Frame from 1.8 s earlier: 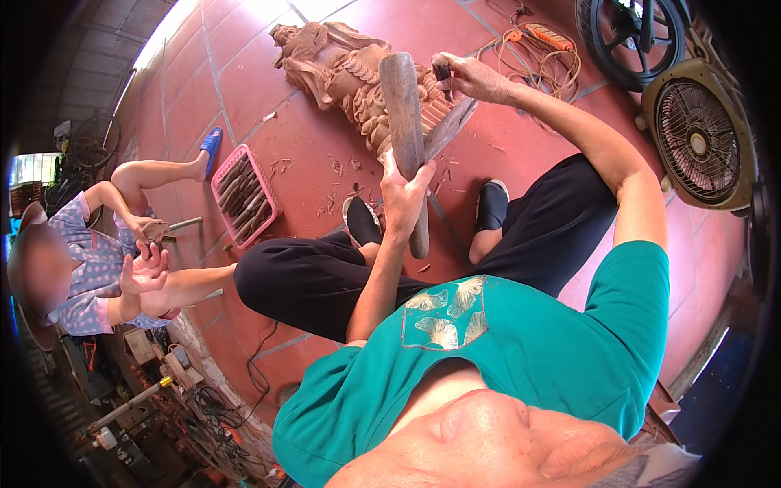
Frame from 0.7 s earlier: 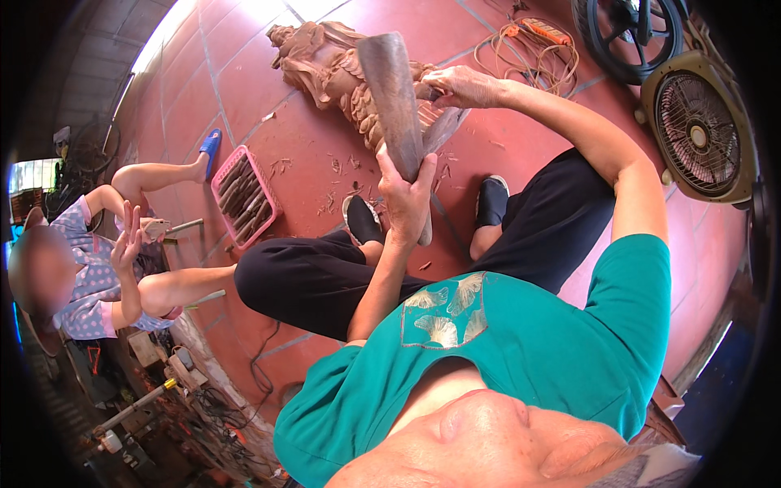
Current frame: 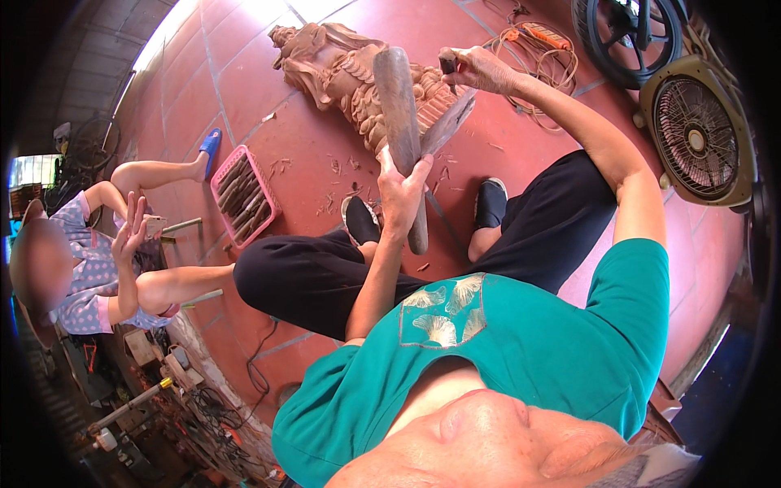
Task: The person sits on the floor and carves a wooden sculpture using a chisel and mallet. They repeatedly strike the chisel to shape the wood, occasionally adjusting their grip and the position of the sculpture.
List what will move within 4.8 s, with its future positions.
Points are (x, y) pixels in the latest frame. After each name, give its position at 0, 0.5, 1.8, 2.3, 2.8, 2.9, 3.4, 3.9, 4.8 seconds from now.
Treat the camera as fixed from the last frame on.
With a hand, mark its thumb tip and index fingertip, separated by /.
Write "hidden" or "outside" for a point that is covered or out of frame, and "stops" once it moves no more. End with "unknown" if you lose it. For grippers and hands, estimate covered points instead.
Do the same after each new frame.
dark-handled carving chisel: (449, 73) (445, 84) (445, 83) (449, 65) (437, 76) (436, 76) (425, 82) (420, 86) (441, 72)
left hand: (428, 154)/(411, 147) (434, 159)/(413, 144) (435, 160)/(416, 146) (430, 158)/(412, 144) (430, 160)/(409, 143) (432, 160)/(410, 143) (426, 156)/(403, 142) (420, 151)/(393, 140) (427, 154)/(408, 142)
right hand: (444, 80)/(445, 64) (440, 91)/(436, 75) (442, 93)/(443, 79) (447, 72)/(450, 61) (432, 84)/(437, 73) (431, 85)/(437, 74) (425, 93)/(429, 81) (423, 96)/(422, 84) (434, 80)/(438, 67)

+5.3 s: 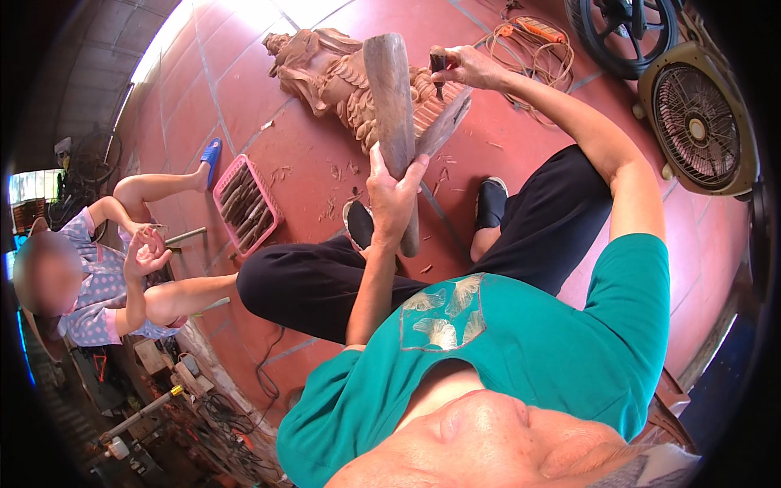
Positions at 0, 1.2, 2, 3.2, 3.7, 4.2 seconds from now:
long wooden mallet: (395, 126) (393, 89) (400, 77) (380, 89) (372, 94) (364, 88)
dark-handled carving chisel: (438, 71) (440, 75) (447, 73) (454, 69) (440, 77) (422, 92)
left hand: (422, 156)/(401, 142) (417, 93)/(404, 44) (428, 87)/(414, 37) (410, 90)/(389, 52) (395, 95)/(377, 47) (394, 88)/(360, 41)
right hand: (433, 78)/(437, 70) (434, 78)/(436, 73) (440, 73)/(443, 70) (446, 71)/(448, 71) (436, 84)/(436, 69) (428, 105)/(422, 93)

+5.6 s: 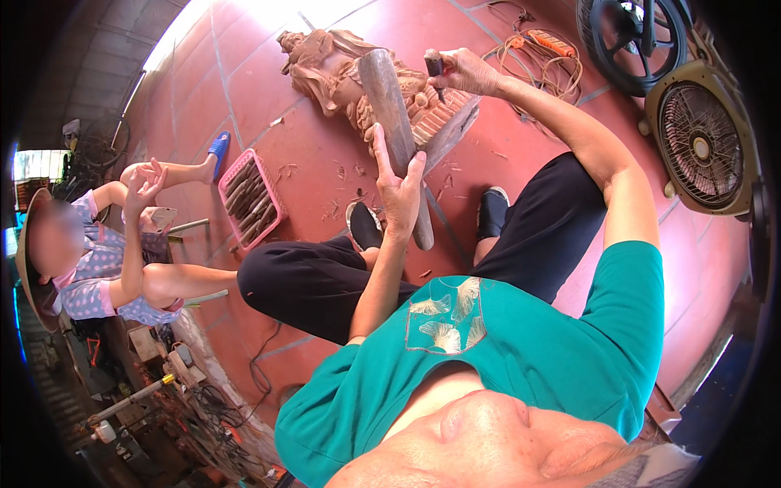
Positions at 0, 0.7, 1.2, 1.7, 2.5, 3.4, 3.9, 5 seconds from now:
long wooden mallet: (397, 132) (399, 130) (396, 126) (412, 133) (407, 135) (407, 128) (419, 127) (405, 135)
dark-handled carving chisel: (436, 74) (430, 86) (428, 92) (429, 92) (438, 80) (441, 80) (441, 80) (456, 75)
left hand: (418, 156)/(373, 126) (421, 155)/(377, 123) (424, 154)/(375, 123) (429, 154)/(384, 121) (429, 158)/(390, 128) (427, 152)/(384, 116) (429, 149)/(395, 102) (425, 157)/(387, 123)
right hand: (429, 84)/(438, 73) (426, 98)/(431, 87) (428, 106)/(431, 92) (427, 108)/(429, 93) (433, 88)/(436, 72) (433, 90)/(442, 75) (434, 91)/(437, 80) (450, 82)/(449, 77)

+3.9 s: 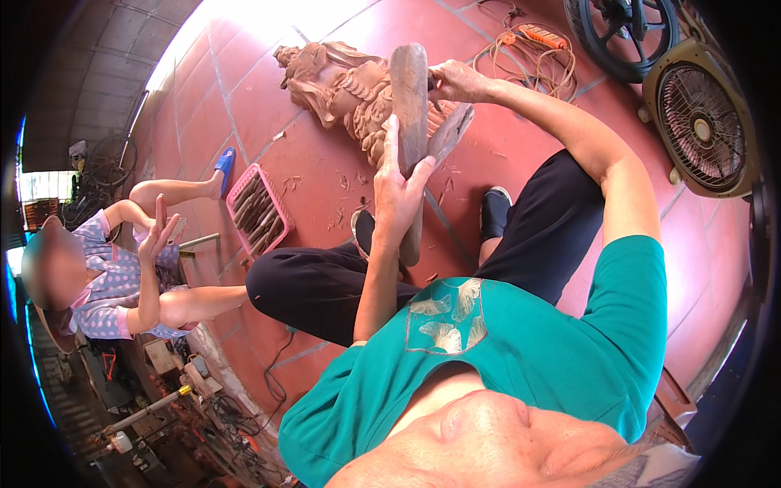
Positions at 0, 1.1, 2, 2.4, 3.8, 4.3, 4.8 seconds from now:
long wooden mallet: (411, 134) (400, 143) (432, 171) (431, 169) (424, 162) (410, 140) (395, 129)
dark-handled carving chisel: (433, 84) (448, 78) (445, 86) (445, 77) (439, 71) (431, 81) (424, 85)
left hand: (423, 155)/(386, 112) (420, 163)/(381, 132) (442, 165)/(445, 173) (441, 165)/(444, 174) (440, 167)/(434, 169) (429, 160)/(412, 147) (422, 156)/(399, 143)
right hand: (427, 96)/(430, 84) (442, 86)/(441, 80) (440, 94)/(438, 87) (440, 87)/(438, 83) (433, 80)/(433, 74) (428, 96)/(430, 82) (425, 99)/(426, 87)

